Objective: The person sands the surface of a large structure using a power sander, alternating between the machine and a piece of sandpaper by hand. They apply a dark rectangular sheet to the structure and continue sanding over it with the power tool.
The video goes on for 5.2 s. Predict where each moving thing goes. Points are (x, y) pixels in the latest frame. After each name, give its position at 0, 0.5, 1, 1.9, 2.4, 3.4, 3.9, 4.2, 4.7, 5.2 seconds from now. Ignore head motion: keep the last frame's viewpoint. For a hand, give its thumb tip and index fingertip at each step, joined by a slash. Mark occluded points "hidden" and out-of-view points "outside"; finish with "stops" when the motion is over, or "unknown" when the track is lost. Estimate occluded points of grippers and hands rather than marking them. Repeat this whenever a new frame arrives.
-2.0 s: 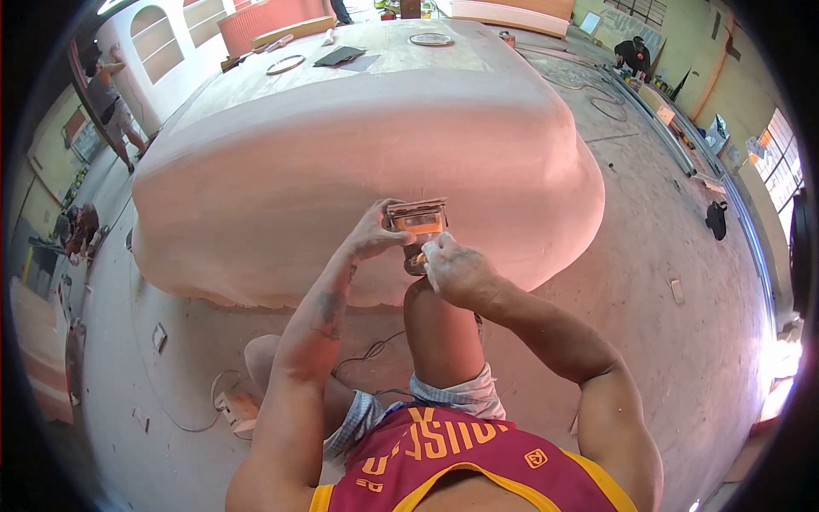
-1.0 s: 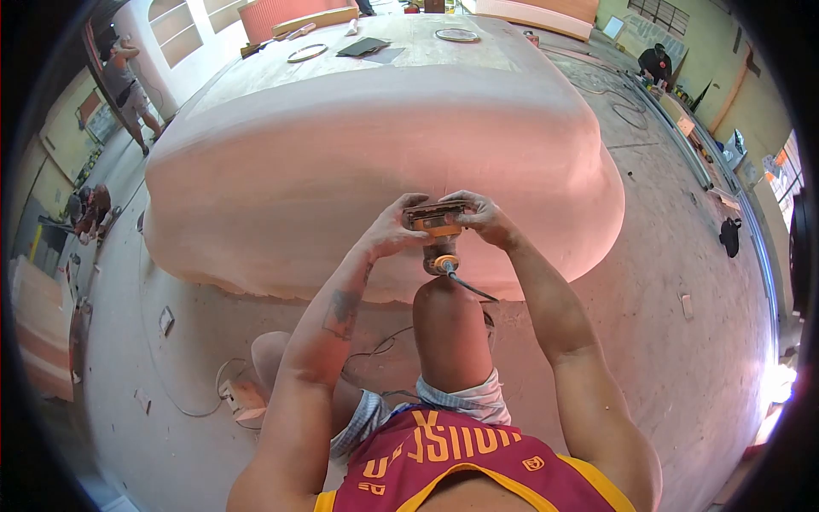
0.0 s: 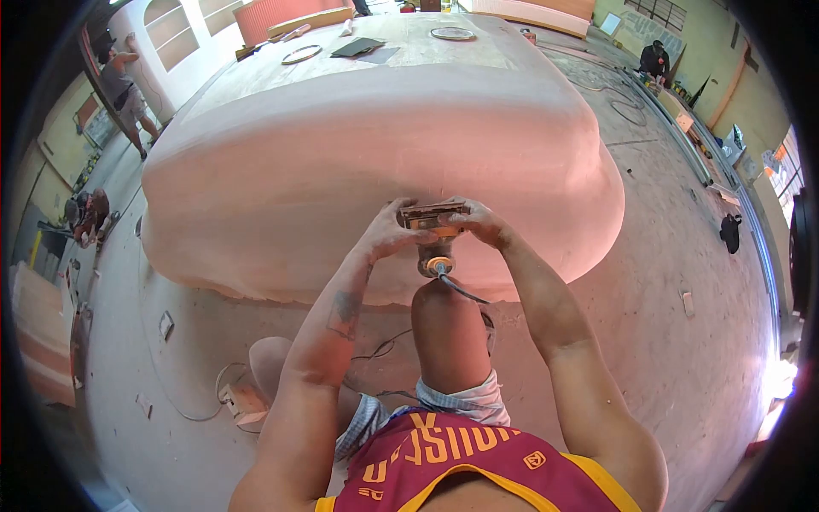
left hand: (433, 238)/(424, 209) (430, 239)/(424, 214) (425, 217)/(422, 211) (425, 215)/(423, 205) (424, 218)/(423, 204) (420, 217)/(420, 205) (421, 217)/(421, 205) (425, 216)/(422, 204) (425, 211)/(421, 206) (427, 204)/(430, 205)
right hand: (442, 219)/(437, 213) (440, 221)/(435, 209) (445, 222)/(441, 206) (445, 213)/(438, 204) (444, 217)/(438, 206) (449, 209)/(439, 203) (447, 211)/(438, 204) (443, 214)/(435, 204) (435, 214)/(431, 204) (430, 206)/(436, 201)

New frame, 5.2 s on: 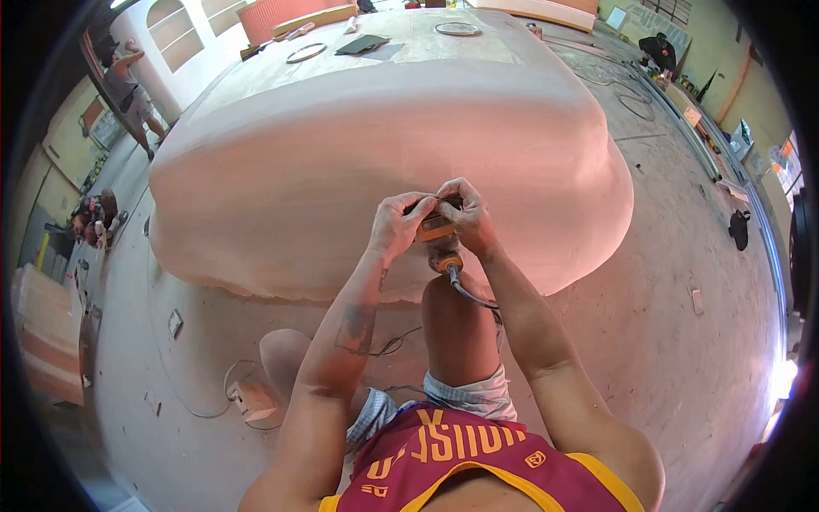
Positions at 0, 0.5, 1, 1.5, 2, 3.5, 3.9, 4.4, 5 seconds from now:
left hand: (434, 200)/(437, 201) (434, 198)/(435, 204) (427, 201)/(432, 204) (423, 205)/(429, 204) (422, 213)/(424, 203) (445, 198)/(440, 194) (442, 198)/(439, 197) (448, 195)/(441, 193) (410, 207)/(416, 200)
right hand: (437, 202)/(442, 197) (441, 206)/(449, 189) (443, 203)/(444, 197) (444, 202)/(441, 197) (450, 203)/(441, 200) (452, 206)/(449, 196) (447, 201)/(447, 195) (455, 197)/(449, 192) (454, 199)/(445, 197)

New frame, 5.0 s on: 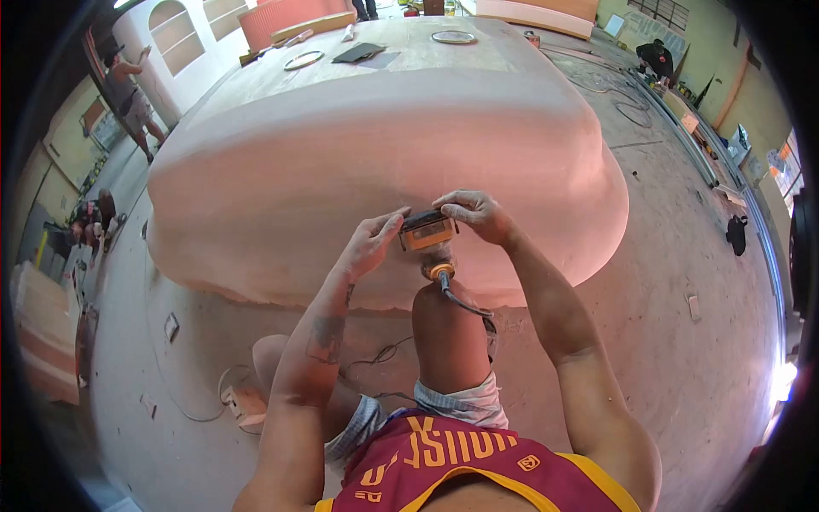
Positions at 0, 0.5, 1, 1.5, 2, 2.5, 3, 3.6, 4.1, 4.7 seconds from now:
left hand: (400, 216)/(407, 209) (403, 223)/(406, 213) (406, 223)/(408, 212) (405, 224)/(407, 211) (414, 217)/(414, 208) (420, 218)/(418, 211) (419, 221)/(418, 210) (399, 228)/(404, 213) stops
right hand: (445, 208)/(436, 206) (442, 209)/(437, 206) (444, 211)/(436, 207) (444, 212)/(438, 207) (445, 214)/(439, 206) (448, 213)/(444, 209) (448, 214)/(446, 209) (426, 220)/(425, 214) stops

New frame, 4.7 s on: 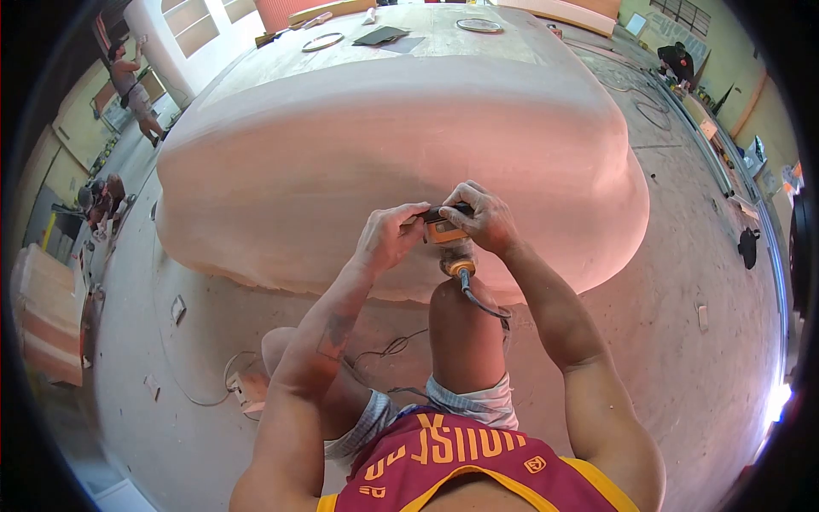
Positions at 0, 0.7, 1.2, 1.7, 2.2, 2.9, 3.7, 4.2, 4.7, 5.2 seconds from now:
left hand: (421, 220)/(426, 204) (411, 219)/(423, 201) (418, 220)/(426, 200) (419, 220)/(427, 200) (412, 216)/(415, 206) (443, 225)/(444, 237) (410, 223)/(417, 197) (390, 208)/(395, 190) (418, 211)/(426, 199) (420, 215)/(425, 204)
right hand: (445, 211)/(454, 207) (448, 208)/(454, 201) (449, 205)/(454, 201) (446, 205)/(453, 202) (452, 202)/(457, 201) (472, 201)/(473, 199) (459, 211)/(461, 203) (456, 208)/(461, 203) (447, 210)/(450, 201) (442, 214)/(441, 201)

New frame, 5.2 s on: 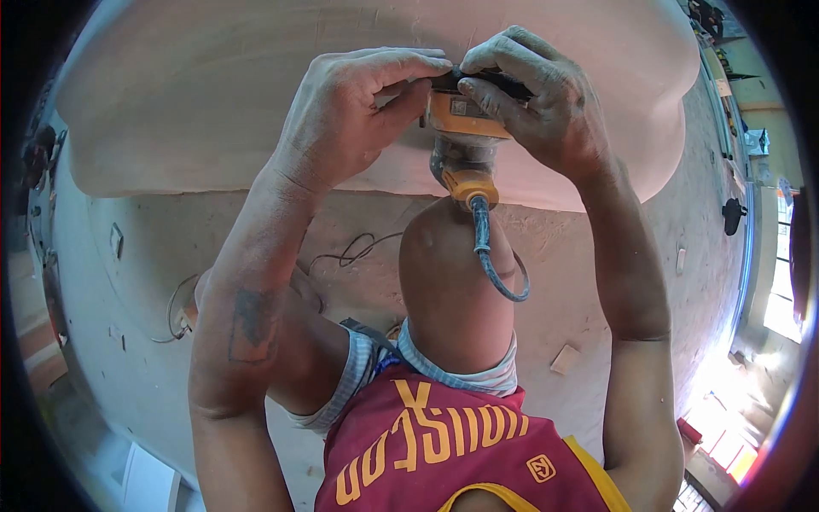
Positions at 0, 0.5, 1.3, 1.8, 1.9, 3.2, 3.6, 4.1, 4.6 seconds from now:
orange power sander with dark sandpaper: (466, 125) (465, 125) (478, 126) (486, 126) (487, 125) (488, 123) (492, 121) (485, 118) (481, 124)
left hand: (427, 85)/(439, 64) (429, 91)/(438, 71) (463, 76)/(466, 62) (473, 81)/(471, 69) (473, 80)/(470, 68) (469, 81)/(470, 64) (498, 35)/(485, 46) (528, 65)/(508, 68) (518, 55)/(494, 62)
right hand: (472, 90)/(473, 64) (468, 82)/(474, 65) (485, 77)/(485, 71) (534, 99)/(529, 81) (529, 97)/(531, 80) (535, 92)/(529, 71) (512, 115)/(590, 19) (545, 244)/(548, 197) (472, 280)/(486, 257)

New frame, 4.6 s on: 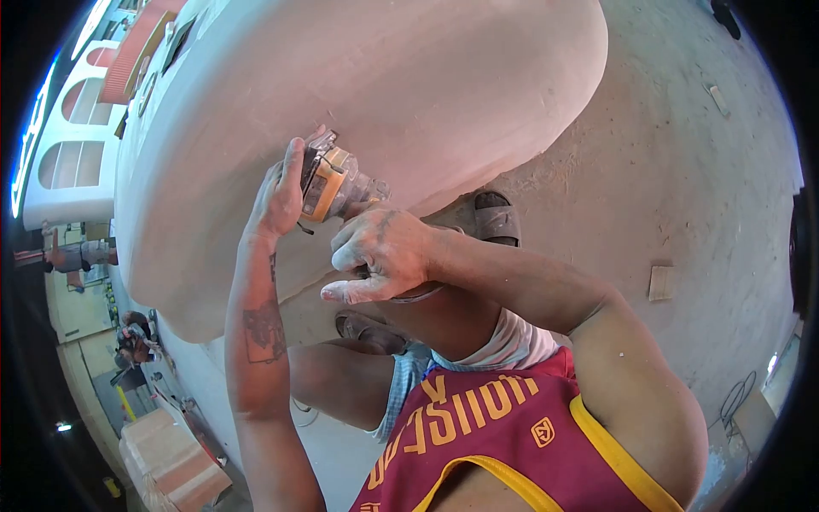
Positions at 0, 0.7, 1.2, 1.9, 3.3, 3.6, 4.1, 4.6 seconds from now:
left hand: (298, 140)/(319, 136) (298, 154)/(311, 141) (296, 156)/(327, 148) (301, 169)/(314, 144) (305, 153)/(318, 142) (309, 154)/(318, 151) (307, 157)/(315, 148) (304, 164)/(312, 149)
right hand: (339, 299)/(372, 272) (336, 295)/(366, 270) (323, 156)/(301, 147) (317, 158)/(297, 157) (329, 148)/(312, 148) (334, 181)/(324, 132) (337, 170)/(311, 147) (331, 171)/(310, 150)

